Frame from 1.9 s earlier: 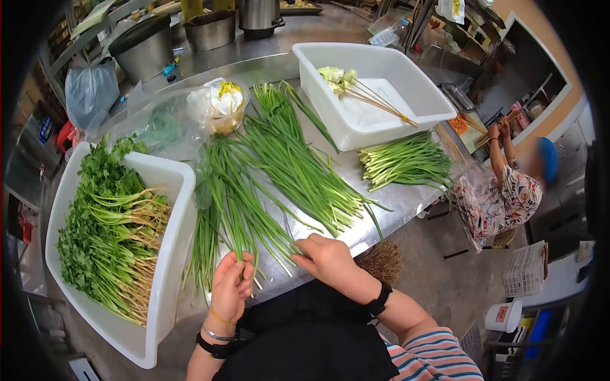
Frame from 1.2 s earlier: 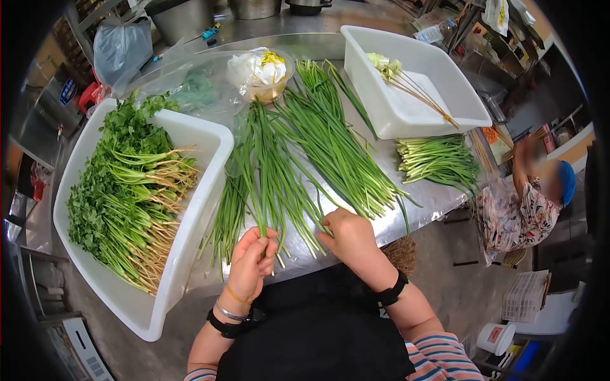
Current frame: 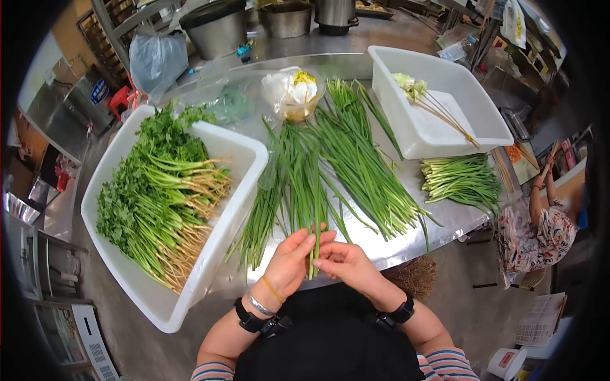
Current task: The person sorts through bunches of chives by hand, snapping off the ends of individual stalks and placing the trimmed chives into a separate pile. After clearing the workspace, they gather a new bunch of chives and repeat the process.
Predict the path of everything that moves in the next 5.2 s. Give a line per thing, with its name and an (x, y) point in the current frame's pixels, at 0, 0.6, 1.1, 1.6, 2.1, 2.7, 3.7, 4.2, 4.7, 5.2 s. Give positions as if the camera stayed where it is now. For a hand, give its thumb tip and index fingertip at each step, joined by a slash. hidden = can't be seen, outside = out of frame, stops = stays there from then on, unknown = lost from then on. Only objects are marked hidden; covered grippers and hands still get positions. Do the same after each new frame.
hand-sized bunch of chives: (313, 214) (310, 217) (337, 311) (272, 265) (275, 261) (325, 263) (329, 258) (328, 257) (306, 264) (298, 252)
single chive stalk: hidden hidden (333, 207) (329, 208) (315, 219) (344, 260) hidden hidden hidden hidden
left hand: (313, 236)/(324, 227) (316, 242)/(324, 231) (339, 318)/(340, 314) (279, 251)/(292, 261) (282, 248)/(295, 253) (340, 234)/(354, 240) (337, 256)/(345, 260) (333, 257)/(343, 264) (314, 236)/(327, 243) (301, 212)/(317, 216)
right hand: (316, 264)/(316, 260) (340, 262)/(332, 265) (362, 309)/(361, 305) (344, 243)/(350, 242) (356, 245)/(355, 237) (357, 229)/(350, 228) (357, 234)/(359, 227) (357, 233)/(358, 229) (346, 228)/(344, 224) (326, 203)/(318, 199)

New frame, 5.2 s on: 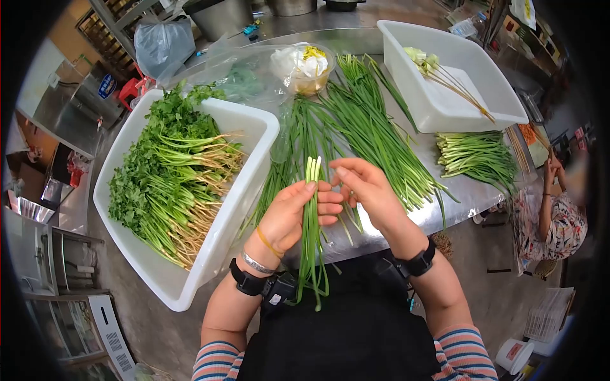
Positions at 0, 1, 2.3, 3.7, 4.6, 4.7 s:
hand-sized bunch of chives: (311, 224) (275, 229) (286, 229) (311, 229) stops
few loose chive stalks: hidden (326, 174) (370, 142) hidden hidden hidden
broad-leaved chive stalk: hidden hidden hidden (282, 151) (309, 158) (309, 158)
left hand: (314, 181)/(330, 186) (273, 202)/(286, 207) (285, 206)/(297, 212) (328, 197)/(324, 196) (335, 205)/(329, 204) (335, 204)/(330, 204)
right hand: (339, 171)/(331, 169) (358, 225)/(355, 214) (396, 191)/(396, 189) (355, 221)/(353, 212) (347, 221)/(342, 222) (347, 220)/(342, 221)

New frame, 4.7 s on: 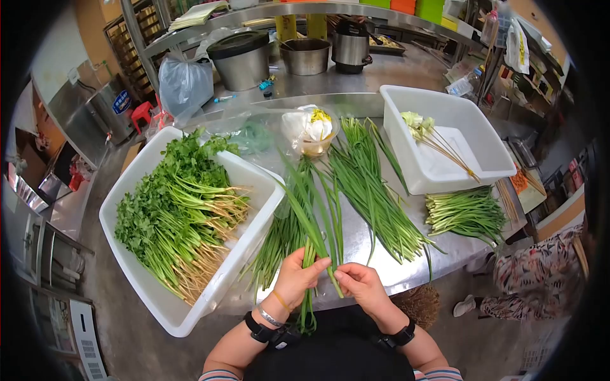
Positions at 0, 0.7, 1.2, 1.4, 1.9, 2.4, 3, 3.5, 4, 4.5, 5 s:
hand-sized bunch of chives: (308, 276) (301, 272) (286, 271) (289, 272) (297, 276) (284, 274) (295, 280) (303, 291) (278, 258) (284, 285) (284, 280)
broad-leaved chive stalk: (309, 219) (282, 226) (276, 235) (273, 230) (278, 237) (241, 258) (248, 270) (304, 298) hidden hidden hidden
forked chive stalk: (335, 210) (335, 210) (335, 210) (335, 210) (335, 210) (335, 210) (335, 210) (335, 210) (335, 210) (335, 210) (353, 213)
left hand: (329, 260)/(324, 259) (321, 261)/(316, 252) (298, 260)/(298, 249) (306, 261)/(305, 249) (320, 268)/(313, 262) (302, 267)/(296, 254) (316, 271)/(314, 260) (321, 266)/(331, 274) (284, 260)/(284, 252) (293, 275)/(296, 283) (292, 271)/(296, 278)
right hand: (337, 274)/(333, 274) (350, 269)/(349, 265) (350, 251)/(356, 244) (329, 282)/(328, 278) (331, 279)/(330, 284) (348, 262)/(345, 269) (347, 280)/(337, 277) (335, 274)/(334, 269) (364, 271)/(366, 266) (368, 252)/(377, 251) (367, 264)/(365, 264)

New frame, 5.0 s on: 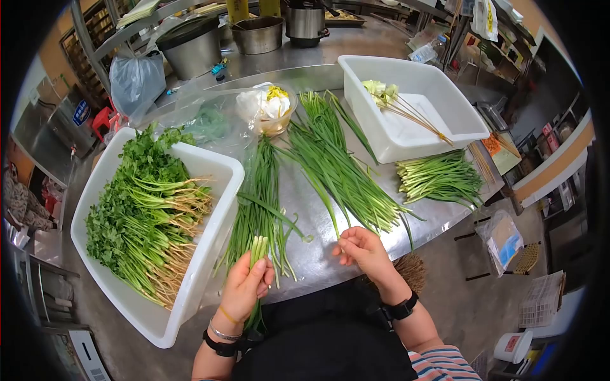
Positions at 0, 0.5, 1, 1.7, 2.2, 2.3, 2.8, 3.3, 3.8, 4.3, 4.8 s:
hand-sized bunch of chives: (256, 271) (265, 264) (300, 270) (263, 274) (261, 262) (267, 260) (274, 261) (274, 277) (261, 288) (251, 295) (241, 302)
forked chive stalk: (319, 189) (292, 226) hidden hidden hidden hidden hidden hidden hidden hidden hidden
long chive stalk: hidden hidden hidden hidden (308, 207) (288, 220) (290, 220) (318, 235) (322, 239) (311, 249) (289, 264)
left hand: (263, 260)/(269, 267) (273, 255)/(278, 260) (311, 264)/(319, 264) (272, 268)/(279, 275) (279, 248)/(274, 244) (289, 247)/(282, 240) (295, 252)/(293, 239) (294, 277)/(294, 265) (280, 291)/(281, 279) (266, 298)/(267, 288) (260, 302)/(261, 291)
right hand: (343, 241)/(340, 241) (328, 263)/(325, 255) (324, 256)/(320, 245) (375, 235)/(380, 231) (328, 252)/(328, 247) (315, 260)/(315, 254) (302, 246)/(301, 232) (339, 211)/(330, 205) (369, 189)/(360, 188) (383, 177)/(374, 176) (334, 186)/(331, 170)

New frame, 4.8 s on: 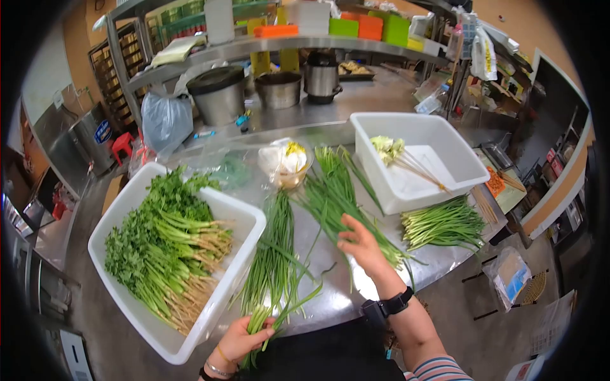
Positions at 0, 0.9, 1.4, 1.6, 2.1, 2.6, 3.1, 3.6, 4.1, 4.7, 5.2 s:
hand-sized bunch of chives: (254, 331) (264, 331) (257, 315) (267, 311) (271, 297) (242, 313) (271, 306) (251, 306) (248, 310) (252, 309) (257, 310)
long chive stalk: (300, 301) (326, 300) (299, 291) (296, 304) (304, 322) hidden hidden hidden hidden hidden hidden
thin chive stalk: hidden hidden hidden hidden (332, 239) (332, 239) (316, 249) (308, 257) hidden hidden hidden
left hand: (272, 332)/(274, 323) (280, 336)/(283, 328) (277, 316)/(279, 308) (284, 305)/(292, 302) (278, 280)/(288, 280) (249, 299)/(252, 304) (278, 294)/(282, 300) (261, 292)/(263, 294) (256, 294)/(259, 295) (260, 294)/(260, 296) (266, 299)/(266, 299)
right hand: (343, 236)/(341, 222) (350, 223)/(339, 224) (323, 294)/(315, 259) (310, 305)/(302, 289) (291, 304)/(290, 314) (346, 292)/(349, 287) (325, 288)/(324, 286) (326, 282)/(325, 274) (299, 294)/(293, 283) (374, 256)/(374, 256) (335, 273)/(333, 266)

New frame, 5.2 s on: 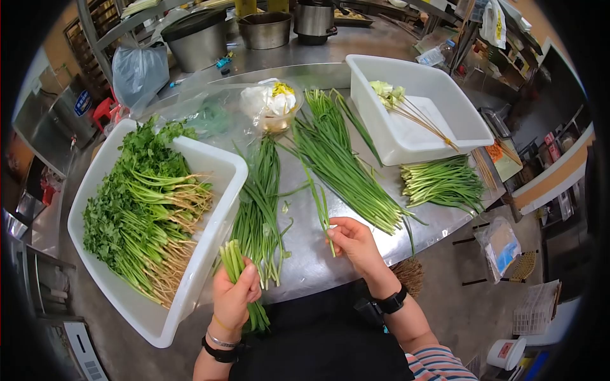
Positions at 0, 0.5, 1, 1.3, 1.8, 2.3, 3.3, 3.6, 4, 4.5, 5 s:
hand-sized bunch of chives: (241, 281) (246, 284) (249, 280) (247, 280) (247, 280) (260, 273) (277, 283) (261, 322) (267, 286) (270, 267) (278, 268)
thin chive stalk: (317, 195) (311, 221) (311, 221) (311, 221) hidden hidden hidden hidden hidden hidden hidden
single chive stalk: hidden hidden hidden hidden (360, 169) (294, 217) hidden hidden hidden hidden hidden
single chive stalk: hidden hidden hidden hidden hidden hidden hidden hidden hidden (326, 206) (293, 220)
left hand: (251, 266)/(251, 266) (259, 268)/(260, 268) (260, 264)/(259, 266) (258, 266)/(258, 267) (258, 263)/(258, 265) (274, 256)/(277, 259) (294, 279)/(297, 275) (274, 317)/(273, 309) (280, 275)/(282, 284) (288, 252)/(288, 250) (297, 251)/(300, 246)
right hand: (330, 232)/(327, 223) (302, 248)/(301, 238) (390, 213)/(391, 208) (387, 213)/(392, 207) (371, 216)/(364, 215) (323, 257)/(325, 249) (319, 261)/(315, 249) (358, 252)/(359, 246) (387, 226)/(388, 221) (329, 261)/(330, 253) (310, 267)/(307, 268)

